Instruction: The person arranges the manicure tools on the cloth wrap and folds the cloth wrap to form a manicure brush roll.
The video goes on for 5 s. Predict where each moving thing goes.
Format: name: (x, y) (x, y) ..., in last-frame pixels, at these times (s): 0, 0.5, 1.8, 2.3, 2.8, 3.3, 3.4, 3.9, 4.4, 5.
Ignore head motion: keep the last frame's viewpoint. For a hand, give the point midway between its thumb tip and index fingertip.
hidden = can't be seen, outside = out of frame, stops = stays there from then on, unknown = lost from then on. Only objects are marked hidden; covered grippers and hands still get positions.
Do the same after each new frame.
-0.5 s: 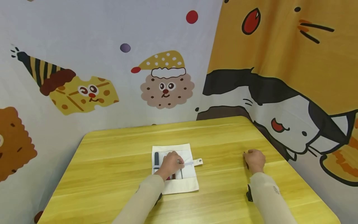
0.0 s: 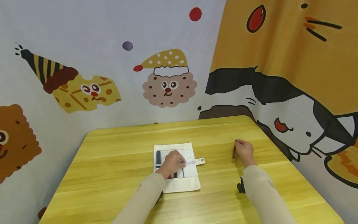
thin dark red nail brush: (234, 152) (200, 146) (184, 153) (183, 153) (184, 162) (184, 168) (176, 165) stops
left hand: (187, 166) (186, 165) (186, 165) (186, 165) (186, 165) (186, 165) (185, 163) (168, 146) (156, 150) (147, 158)
right hand: (238, 142) (204, 136) (188, 144) (187, 148) (187, 154) (187, 160) (189, 157) (203, 156) (198, 152) (195, 141)

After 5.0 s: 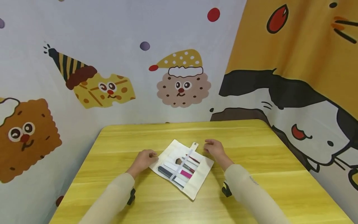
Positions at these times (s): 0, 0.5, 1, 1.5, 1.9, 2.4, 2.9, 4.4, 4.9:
white cloth tool wrap: (182, 168) (182, 168) (179, 163) (179, 162) (179, 162) (179, 161) (179, 159) (180, 167) (180, 165)
left hand: (158, 157) (163, 154) (159, 158) (157, 163) (159, 169) (161, 176) (155, 163) (163, 164) (172, 157)
right hand: (207, 143) (216, 162) (209, 150) (204, 145) (197, 159) (196, 174) (199, 157) (198, 160) (196, 156)

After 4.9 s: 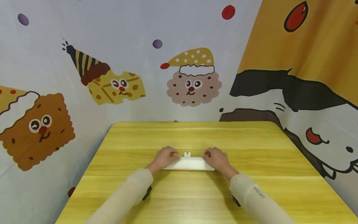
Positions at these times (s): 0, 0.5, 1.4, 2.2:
right hand: (205, 156) (194, 150) (190, 152) (188, 156)

